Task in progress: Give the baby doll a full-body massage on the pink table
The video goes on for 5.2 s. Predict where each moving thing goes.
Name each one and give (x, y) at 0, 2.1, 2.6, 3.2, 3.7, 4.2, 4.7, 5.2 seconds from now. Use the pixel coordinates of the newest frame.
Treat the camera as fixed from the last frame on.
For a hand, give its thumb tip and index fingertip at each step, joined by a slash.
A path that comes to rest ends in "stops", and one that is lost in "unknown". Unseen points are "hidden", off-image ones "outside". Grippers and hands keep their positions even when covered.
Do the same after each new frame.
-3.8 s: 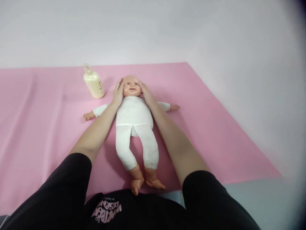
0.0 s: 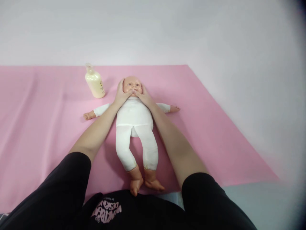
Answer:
left hand: (134, 91)/(124, 78) (124, 82)/(124, 78) (124, 84)/(125, 78) (124, 86)/(124, 80) (125, 85)/(125, 79) (127, 90)/(126, 79) stops
right hand: (131, 90)/(138, 82) (142, 83)/(137, 82) unknown

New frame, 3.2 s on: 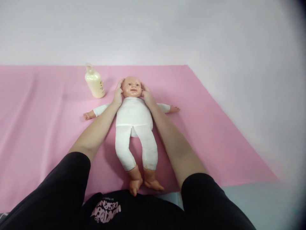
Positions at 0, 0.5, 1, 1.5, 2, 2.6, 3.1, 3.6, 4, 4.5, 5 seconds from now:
left hand: (124, 86)/(124, 80) (125, 85)/(125, 79) (127, 90)/(126, 79) (126, 92)/(125, 79) (127, 92)/(125, 79) (127, 91)/(126, 79) (127, 91)/(126, 79) (126, 89)/(125, 79) (125, 88)/(125, 79) (124, 81)/(125, 79) (130, 88)/(128, 77)

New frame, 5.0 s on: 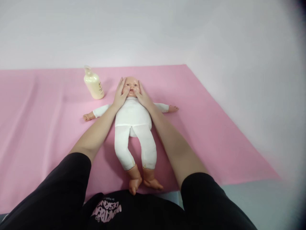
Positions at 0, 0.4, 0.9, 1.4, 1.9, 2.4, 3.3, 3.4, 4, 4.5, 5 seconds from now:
left hand: (128, 88)/(127, 78) (130, 88)/(132, 82) (102, 72)/(93, 62) (138, 107)/(141, 103) (136, 118)/(135, 104) (137, 123)/(141, 116) (131, 113)/(134, 104) (129, 112)/(133, 103) (126, 109)/(126, 101) (118, 106)/(118, 105) (119, 107)/(119, 105)
right hand: (132, 88)/(139, 81) (134, 89)/(135, 81) (140, 102)/(138, 96) (131, 128)/(124, 120) (136, 116)/(139, 107) (126, 122)/(118, 117) (123, 128)/(131, 113) (119, 132)/(128, 113) (146, 106)/(148, 101) (154, 103)/(156, 100) (120, 153)/(112, 145)

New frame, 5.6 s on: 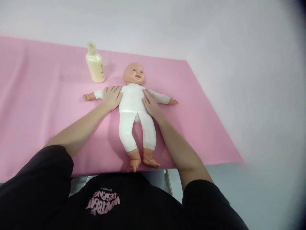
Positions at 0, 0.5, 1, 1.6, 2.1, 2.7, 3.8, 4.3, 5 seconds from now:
left hand: (122, 93)/(122, 87) (146, 129)/(153, 121) (152, 154)/(160, 151) (127, 94)/(131, 91) (125, 95)/(126, 88) (116, 91)/(116, 90) (78, 80)/(72, 73) (95, 80)/(94, 76) (125, 94)/(129, 88)
right hand: (143, 96)/(142, 90) (145, 95)/(144, 90) (145, 96)/(144, 90) (123, 131)/(116, 120) (137, 105)/(130, 98) (156, 95)/(154, 94) (173, 90)/(178, 88) unknown

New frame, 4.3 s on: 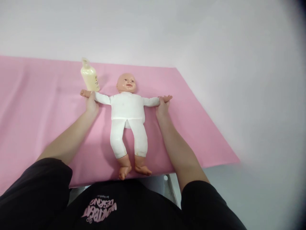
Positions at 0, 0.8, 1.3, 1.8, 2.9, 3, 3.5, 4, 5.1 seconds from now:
left hand: (91, 91)/(91, 87) (120, 102)/(123, 96) (101, 91)/(97, 85) (105, 92)/(103, 83) (117, 96)/(119, 90) (120, 100)/(123, 94) (109, 95)/(106, 84) (104, 91)/(100, 82) (98, 88)/(93, 83)

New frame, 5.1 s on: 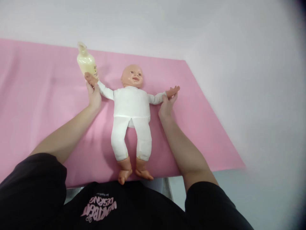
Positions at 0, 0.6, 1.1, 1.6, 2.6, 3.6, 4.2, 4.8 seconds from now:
left hand: (97, 81)/(91, 74) (122, 98)/(126, 92) (99, 83)/(95, 78) (110, 89)/(109, 78) unknown
right hand: (164, 94)/(176, 86) (146, 101)/(142, 93) (162, 94)/(175, 85) (151, 97)/(159, 84) (164, 96)/(176, 86) (151, 96)/(160, 83) (156, 95)/(167, 82) (147, 100)/(147, 88)

